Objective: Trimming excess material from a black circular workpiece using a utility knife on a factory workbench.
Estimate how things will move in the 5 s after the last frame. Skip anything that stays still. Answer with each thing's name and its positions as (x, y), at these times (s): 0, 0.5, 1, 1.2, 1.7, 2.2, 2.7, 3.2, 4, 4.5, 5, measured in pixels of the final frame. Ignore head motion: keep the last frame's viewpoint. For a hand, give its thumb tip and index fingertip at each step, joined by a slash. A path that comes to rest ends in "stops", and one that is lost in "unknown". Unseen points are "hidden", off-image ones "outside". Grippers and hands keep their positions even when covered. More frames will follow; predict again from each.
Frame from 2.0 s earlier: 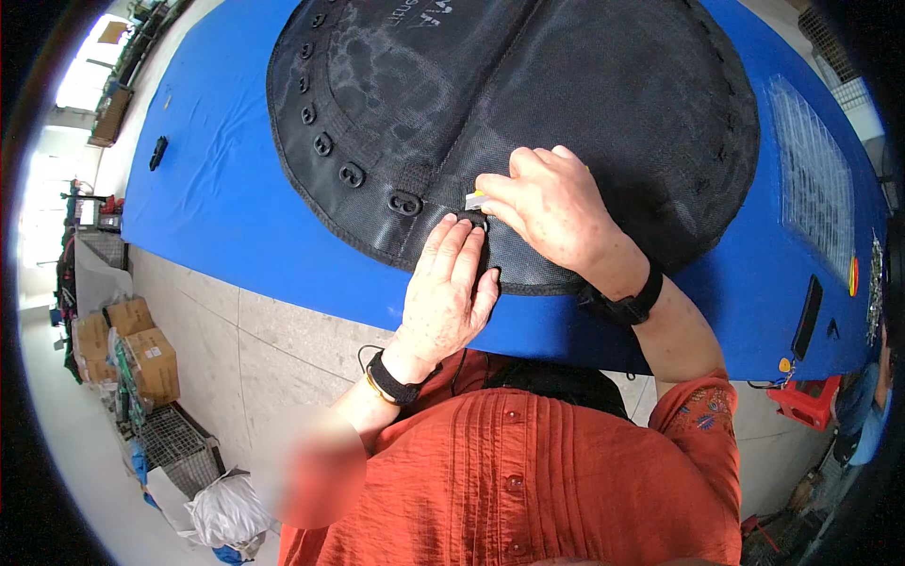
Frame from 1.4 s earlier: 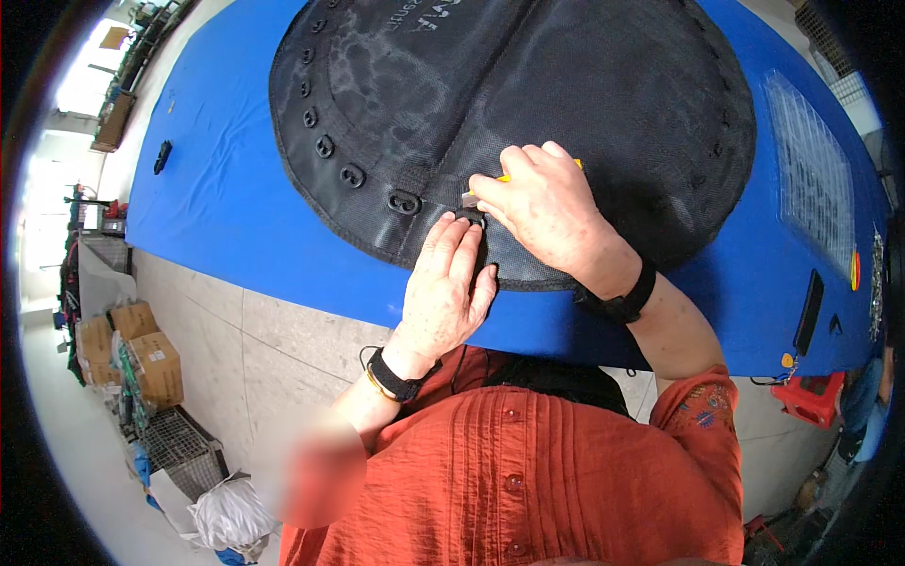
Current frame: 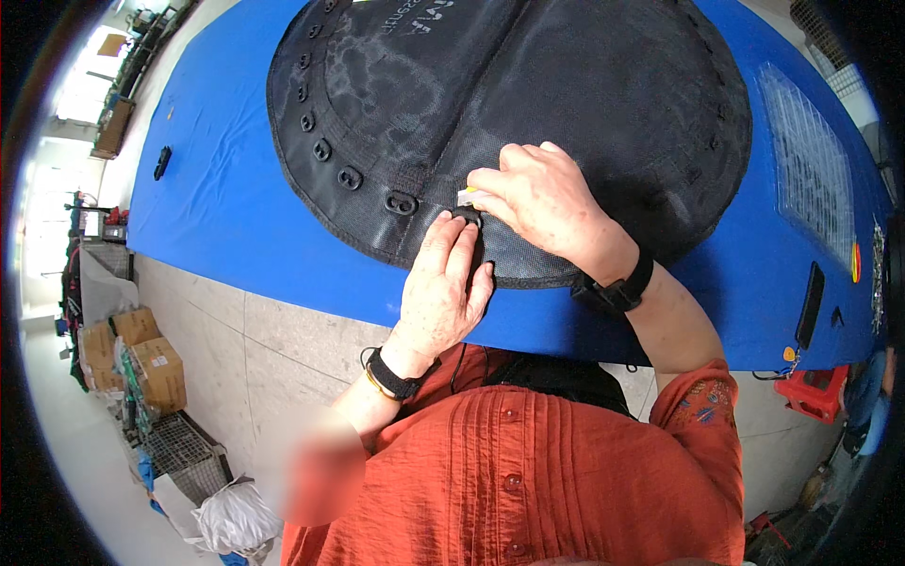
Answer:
yellow utility knife: (472, 192) (474, 192) (477, 193) (483, 193) (484, 194) (485, 194) (485, 193) (486, 194) (492, 192) stops
right hand: (481, 202)/(484, 190) (480, 203)/(486, 188) (484, 202)/(489, 188) (487, 197)/(492, 184) (485, 199)/(491, 185) (484, 198)/(492, 184) (485, 198)/(494, 185) (486, 199)/(494, 184) (492, 196)/(500, 182) stops

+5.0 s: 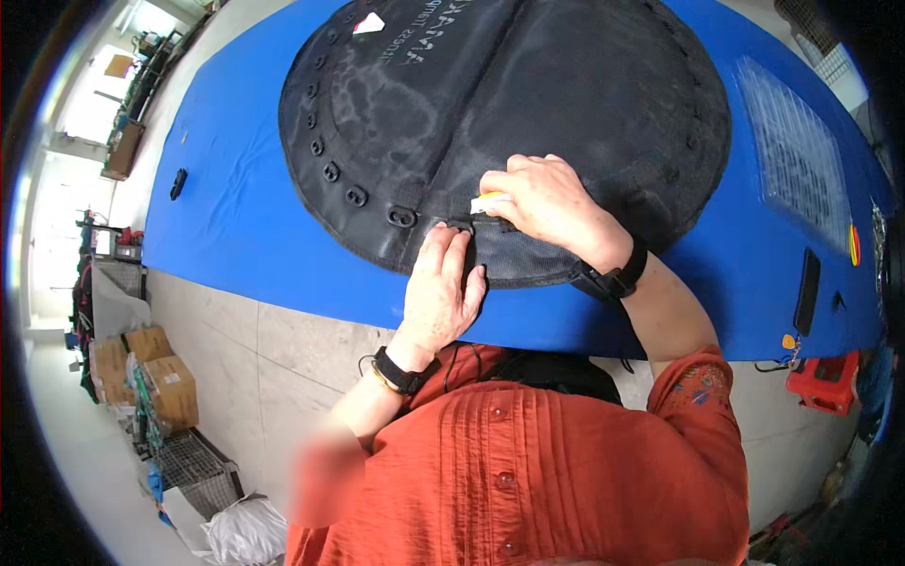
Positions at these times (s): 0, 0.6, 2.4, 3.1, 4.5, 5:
right hand: (484, 203)/(493, 194) (485, 210)/(495, 198) (495, 224)/(506, 212) stops

